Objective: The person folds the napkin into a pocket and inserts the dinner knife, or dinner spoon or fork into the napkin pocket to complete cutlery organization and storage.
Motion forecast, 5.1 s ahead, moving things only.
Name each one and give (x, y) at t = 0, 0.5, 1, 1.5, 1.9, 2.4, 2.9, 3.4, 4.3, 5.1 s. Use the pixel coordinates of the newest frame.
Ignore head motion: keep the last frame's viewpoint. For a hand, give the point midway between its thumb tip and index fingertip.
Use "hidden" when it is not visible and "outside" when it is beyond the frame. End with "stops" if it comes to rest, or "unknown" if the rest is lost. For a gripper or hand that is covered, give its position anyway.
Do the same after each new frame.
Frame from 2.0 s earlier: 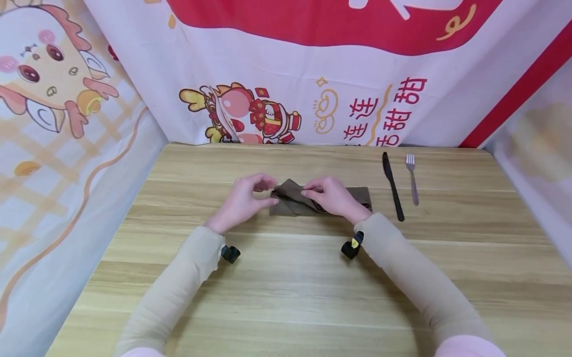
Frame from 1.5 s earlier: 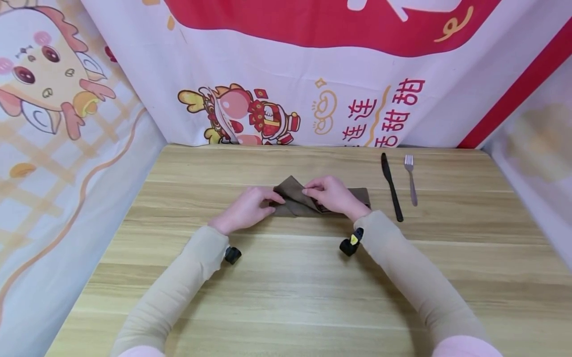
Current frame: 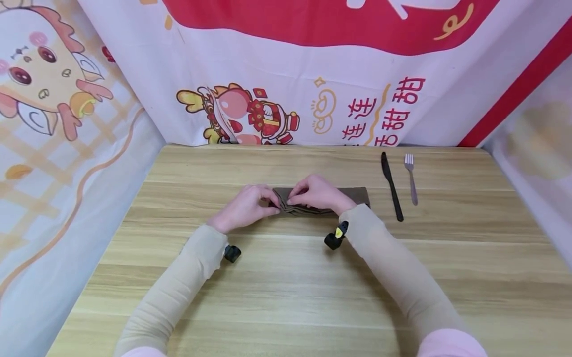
left hand: (276, 209) (275, 213) (275, 213) (277, 213) (278, 199) (287, 196) (304, 207) (304, 208) (319, 211) (305, 204)
right hand: (284, 201) (284, 202) (282, 204) (283, 203) (298, 200) (340, 198) (347, 209) (353, 213) (362, 214) (363, 210)

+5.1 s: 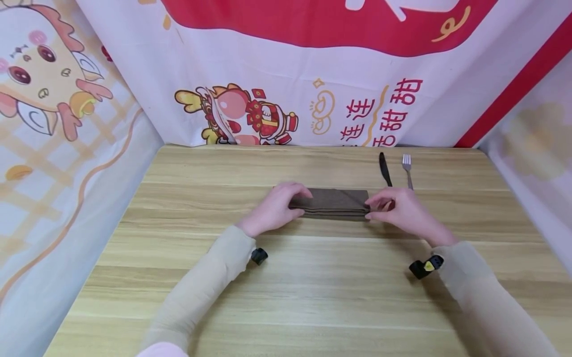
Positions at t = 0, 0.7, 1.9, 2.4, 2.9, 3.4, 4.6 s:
left hand: (304, 204) (274, 211) (275, 207) (276, 203) (278, 189) (278, 184) (272, 189)
right hand: (361, 211) (356, 215) (354, 215) (355, 213) (361, 198) (368, 189) (351, 196)

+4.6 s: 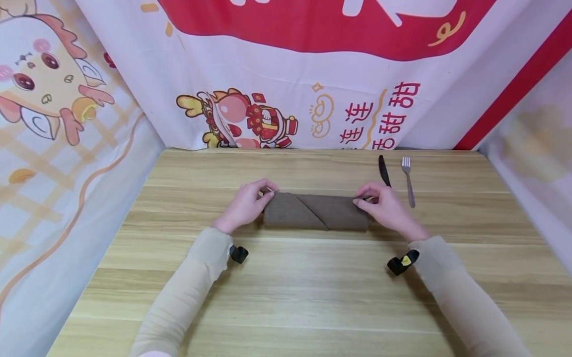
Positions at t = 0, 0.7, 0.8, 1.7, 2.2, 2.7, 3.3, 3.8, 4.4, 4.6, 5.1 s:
left hand: (272, 192) (261, 195) (261, 200) (262, 220) (259, 222) (265, 209) (283, 226) (293, 243) (310, 265) (312, 258) (311, 249)
right hand: (351, 198) (354, 194) (353, 196) (347, 210) (348, 211) (346, 208) (337, 220) (333, 205) (328, 196) (331, 194) (350, 207)

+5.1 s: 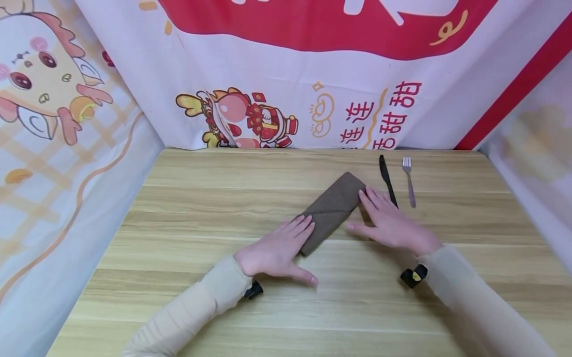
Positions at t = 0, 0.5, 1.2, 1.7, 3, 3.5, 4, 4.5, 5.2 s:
right hand: (350, 208) (343, 202) (325, 193) (324, 192) (401, 159) (406, 170) (399, 178) (399, 181) (396, 186)

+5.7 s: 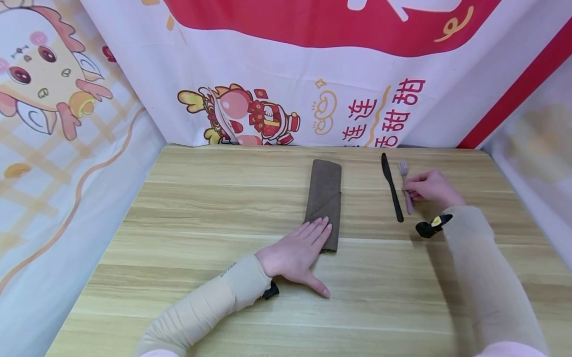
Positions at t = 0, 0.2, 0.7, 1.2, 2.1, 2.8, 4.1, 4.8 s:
silver fork: (406, 186) (406, 186) (405, 172) (374, 177) (343, 189) (354, 185) (347, 173) (328, 168)
right hand: (398, 186) (400, 182) (397, 170) (368, 177) (341, 186) (352, 175) (347, 160) (327, 157)

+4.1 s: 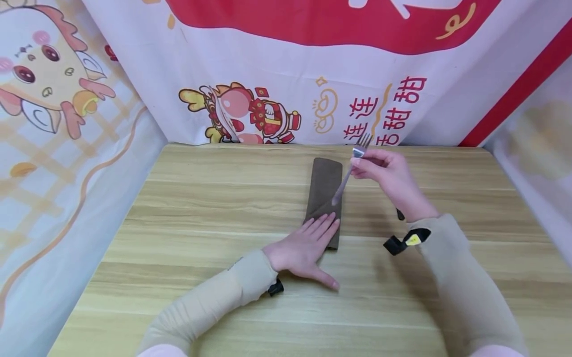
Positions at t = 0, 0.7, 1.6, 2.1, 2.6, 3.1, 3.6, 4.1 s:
silver fork: (349, 172) (329, 167) (322, 183) (321, 192) (318, 199) (317, 201) stops
right hand: (348, 159) (328, 156) (317, 177) (316, 185) (315, 188) (314, 180) (312, 182) (313, 177)

